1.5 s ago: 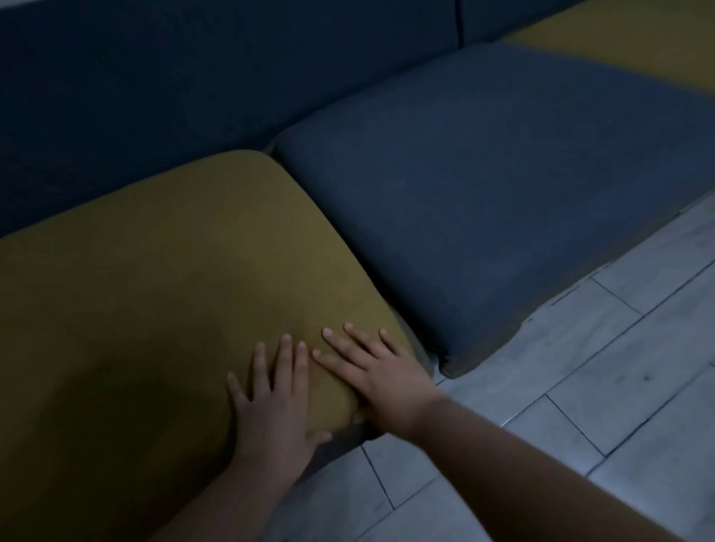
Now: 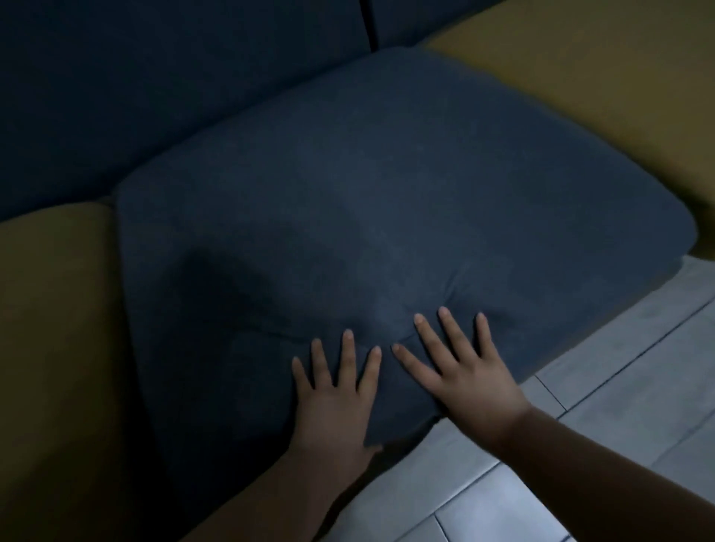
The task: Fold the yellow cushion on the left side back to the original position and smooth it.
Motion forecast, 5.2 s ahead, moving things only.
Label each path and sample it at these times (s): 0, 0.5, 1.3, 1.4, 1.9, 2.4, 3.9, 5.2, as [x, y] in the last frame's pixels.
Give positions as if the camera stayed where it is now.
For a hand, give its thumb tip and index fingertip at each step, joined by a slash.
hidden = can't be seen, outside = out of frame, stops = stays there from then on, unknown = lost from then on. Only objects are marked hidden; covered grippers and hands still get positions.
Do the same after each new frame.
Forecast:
blue seat cushion: [374, 240] [394, 237] [443, 239] [438, 234] [493, 196] [539, 165] [613, 75] [613, 75]
yellow seat cushion: [620, 73] [620, 73] [620, 73] [620, 73] [620, 73] [620, 73] outside outside
left hand: [391, 435]/[373, 336] [491, 410]/[444, 297] [587, 343]/[569, 248] [576, 315]/[569, 233] [615, 305]/[604, 215] [632, 277]/[598, 197] outside outside
right hand: [447, 416]/[409, 341] [493, 396]/[472, 297] [603, 321]/[569, 239] [595, 306]/[567, 226] [632, 297]/[606, 217] [654, 257]/[612, 202] outside outside

